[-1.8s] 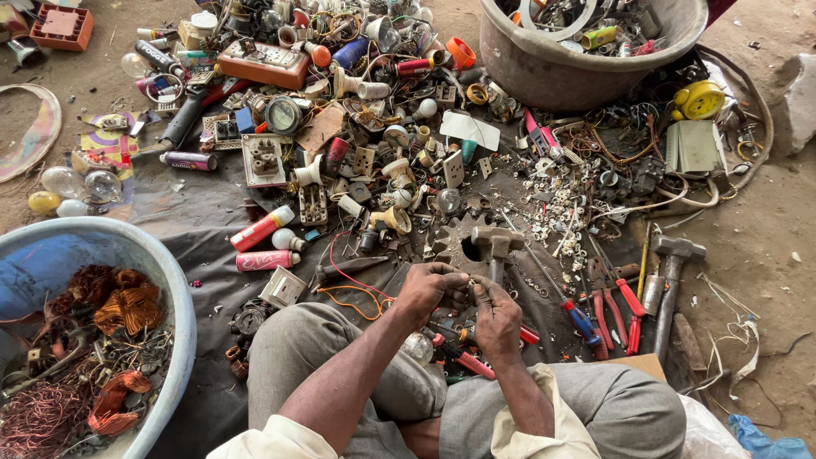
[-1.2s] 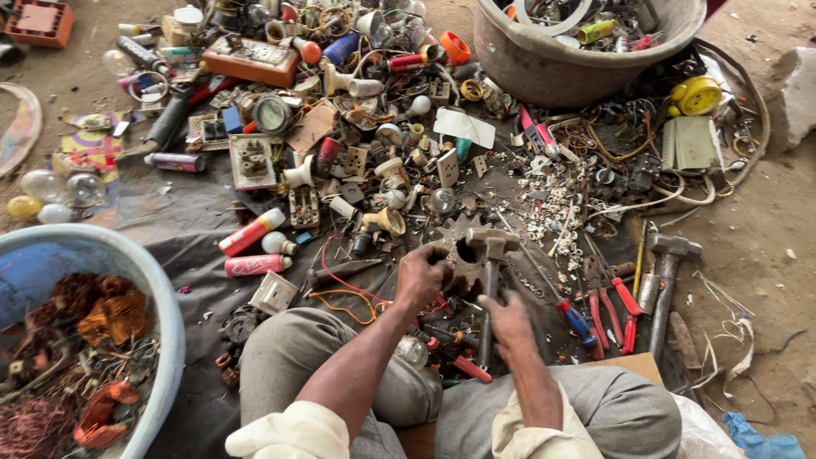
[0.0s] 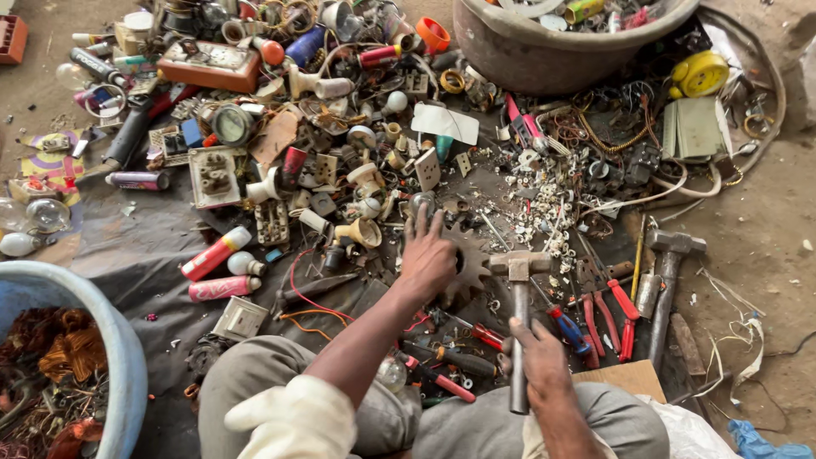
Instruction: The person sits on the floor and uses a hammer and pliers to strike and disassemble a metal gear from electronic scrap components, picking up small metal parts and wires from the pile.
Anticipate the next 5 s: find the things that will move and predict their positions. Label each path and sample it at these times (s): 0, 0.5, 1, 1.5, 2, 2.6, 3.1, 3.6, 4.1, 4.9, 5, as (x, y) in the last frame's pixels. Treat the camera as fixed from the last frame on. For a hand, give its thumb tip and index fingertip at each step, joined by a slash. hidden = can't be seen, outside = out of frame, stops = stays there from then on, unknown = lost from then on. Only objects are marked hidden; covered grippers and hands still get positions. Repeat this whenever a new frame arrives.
metal hammer with a rusty head: (520, 303) (512, 297) (518, 296) (481, 286) (452, 274) (453, 271) (458, 264) (469, 287) stops
small metal electrical part: hidden hidden hidden (413, 260) (414, 256) (413, 259) (412, 258) (426, 263) (452, 311) (442, 316) (444, 313)
left hand: (448, 260)/(445, 270) (447, 246)/(441, 252) (451, 241)/(448, 235) (416, 256)/(407, 257) (415, 260)/(411, 246) (417, 263)/(412, 252) (416, 263)/(412, 255) (425, 261)/(425, 254) (447, 321)/(450, 312) (441, 321)/(440, 315) (439, 321)/(438, 316)
right hand: (513, 321)/(508, 323) (509, 312)/(495, 313) (514, 310)/(501, 311) (473, 316)/(470, 318) (451, 313)/(468, 287) (454, 308)/(469, 278) (452, 301)/(471, 278) (457, 315)/(462, 319) (460, 308)/(451, 305) (447, 322)/(443, 317) (447, 322)/(443, 317)

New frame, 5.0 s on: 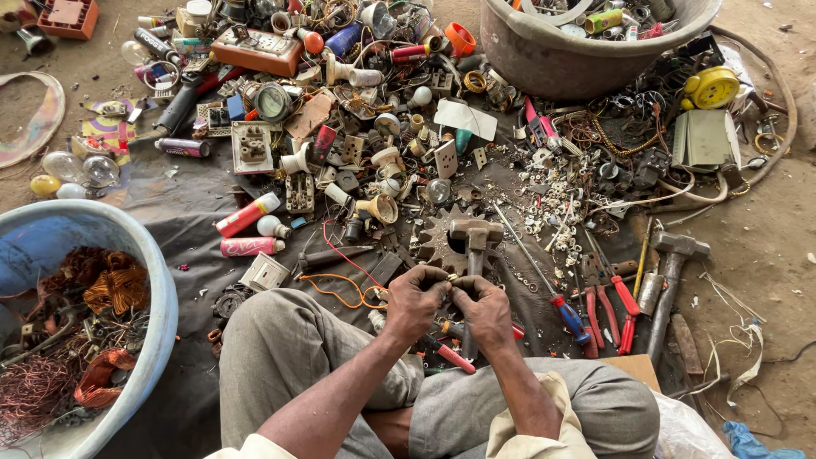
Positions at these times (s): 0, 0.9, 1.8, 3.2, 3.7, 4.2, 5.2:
metal hammer with a rusty head: (476, 261) (476, 261) (476, 261) (469, 256) (470, 258) (470, 251) (505, 247)
small metal electrical part: (451, 279) (452, 277) (445, 274) (430, 242) (409, 229) stops
left hand: (446, 285)/(446, 281) (446, 277)/(450, 271) (443, 279)/(446, 266) (434, 243)/(430, 231) (406, 227)/(405, 220) stops
right hand: (454, 288)/(450, 284) (459, 280)/(454, 278) (454, 285)/(451, 275) (460, 275)/(458, 279) (462, 288)/(474, 279) (470, 282)/(493, 259) (489, 271)/(497, 262)

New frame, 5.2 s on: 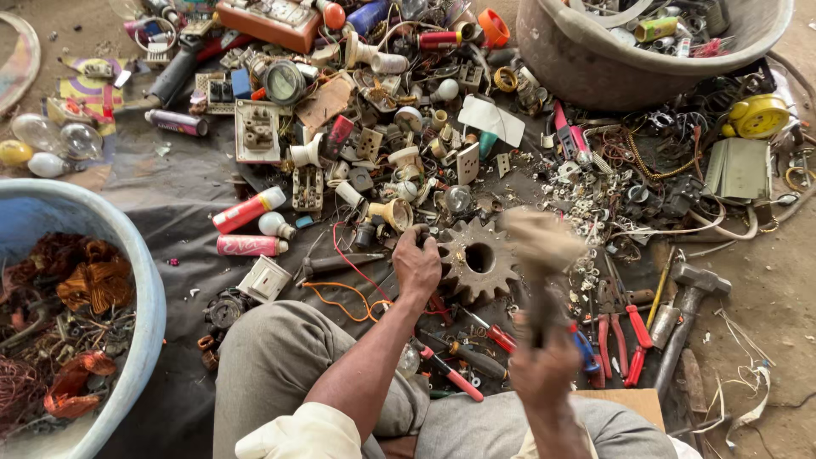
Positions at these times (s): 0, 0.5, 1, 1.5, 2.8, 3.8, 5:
metal hammer with a rusty head: (541, 283) (601, 300) (575, 276) (520, 279) (508, 283) (502, 277) (520, 307)
small metal electrical part: (426, 236) (424, 237) (425, 236) (421, 238) (451, 255) (451, 256) (487, 312)
left hand: (429, 241)/(428, 233) (426, 240)/(424, 231) (428, 239)/(425, 231) (425, 239)/(421, 229) (455, 261)/(454, 257) (453, 264)/(452, 260) (482, 317)/(481, 314)
right hand: (522, 308)/(529, 297) (556, 321)/(577, 303) (547, 321)/(557, 303) (516, 319)/(532, 288) (501, 319)/(517, 294) (497, 320)/(521, 292) (494, 317)/(491, 318)

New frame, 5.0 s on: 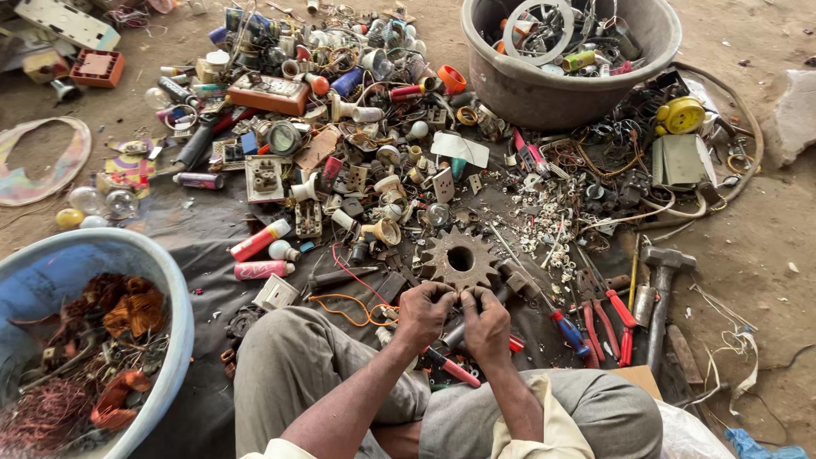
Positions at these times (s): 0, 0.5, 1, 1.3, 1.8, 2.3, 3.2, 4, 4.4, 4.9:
right hand: (466, 295)/(466, 299) (461, 296)/(453, 295) (459, 295)/(451, 295) (458, 292)/(450, 294) (458, 290)/(458, 292) (455, 290)/(448, 293) (458, 293)/(453, 292) (453, 293)/(452, 290) (452, 297)/(455, 294) (451, 296)/(450, 296)

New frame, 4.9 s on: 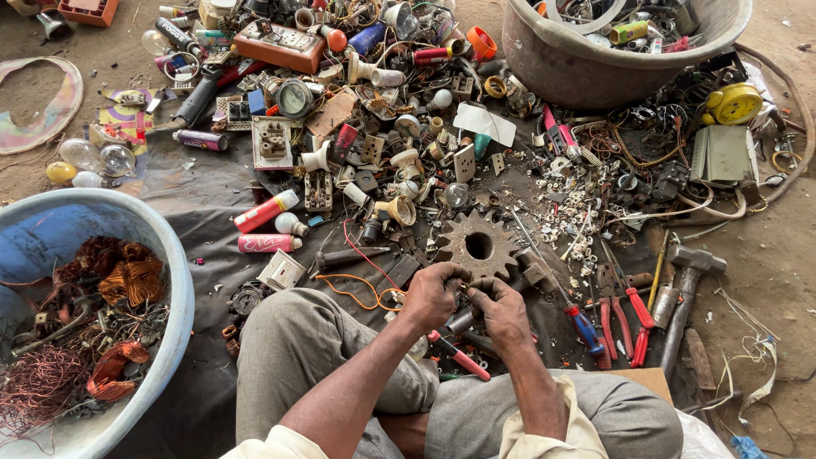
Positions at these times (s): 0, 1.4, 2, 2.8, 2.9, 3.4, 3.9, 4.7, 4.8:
left hand: (461, 278)/(465, 274) (460, 281)/(461, 272) (462, 284)/(461, 271) (466, 290)/(466, 288) (465, 289)/(467, 288) (465, 288)/(467, 289) (464, 290)/(464, 293) (464, 283)/(467, 279) (456, 279)/(460, 276)
right hand: (470, 289)/(468, 289) (466, 297)/(462, 293) (464, 294)/(462, 292) (479, 286)/(473, 282) (479, 286)/(472, 282) (477, 286)/(469, 287) (474, 289)/(471, 291) (475, 289)/(473, 289) (493, 289)/(491, 286)

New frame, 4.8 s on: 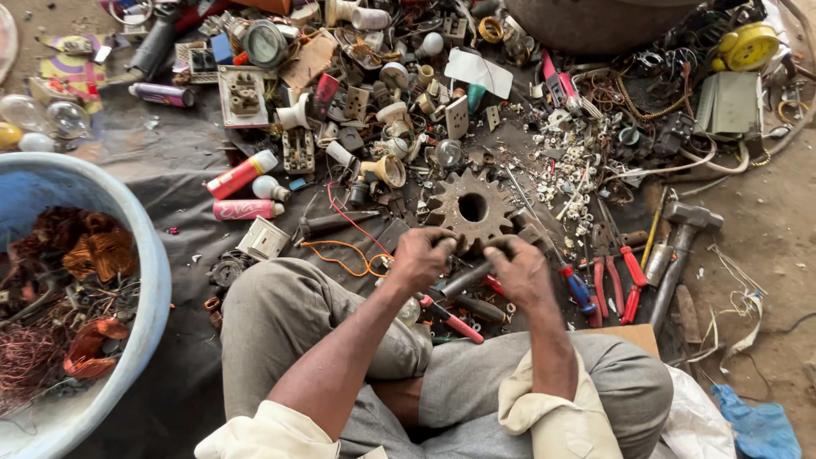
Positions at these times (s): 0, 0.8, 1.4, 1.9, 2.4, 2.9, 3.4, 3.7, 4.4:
metal hammer with a rusty head: (491, 261) (491, 261) (491, 261) (491, 261) (491, 261) (491, 261) (529, 254) (543, 266) (543, 266)
small metal electrical part: (456, 242) (451, 234) (485, 278) (487, 279) hidden hidden hidden hidden hidden
left hand: (454, 242)/(458, 238) (444, 239)/(445, 236) (479, 274)/(484, 276) (478, 274)/(485, 276) (410, 265)/(419, 243) (425, 261)/(426, 243) (419, 258)/(427, 239) (420, 241)/(426, 229) (439, 244)/(448, 235)
right hand: (492, 251)/(490, 247) (489, 293)/(495, 279) (496, 283)/(491, 275) (497, 289)/(491, 282) (564, 267)/(554, 257) (466, 347)/(472, 332) (492, 296)/(475, 278) (513, 301)/(513, 301) (486, 318)/(483, 305)

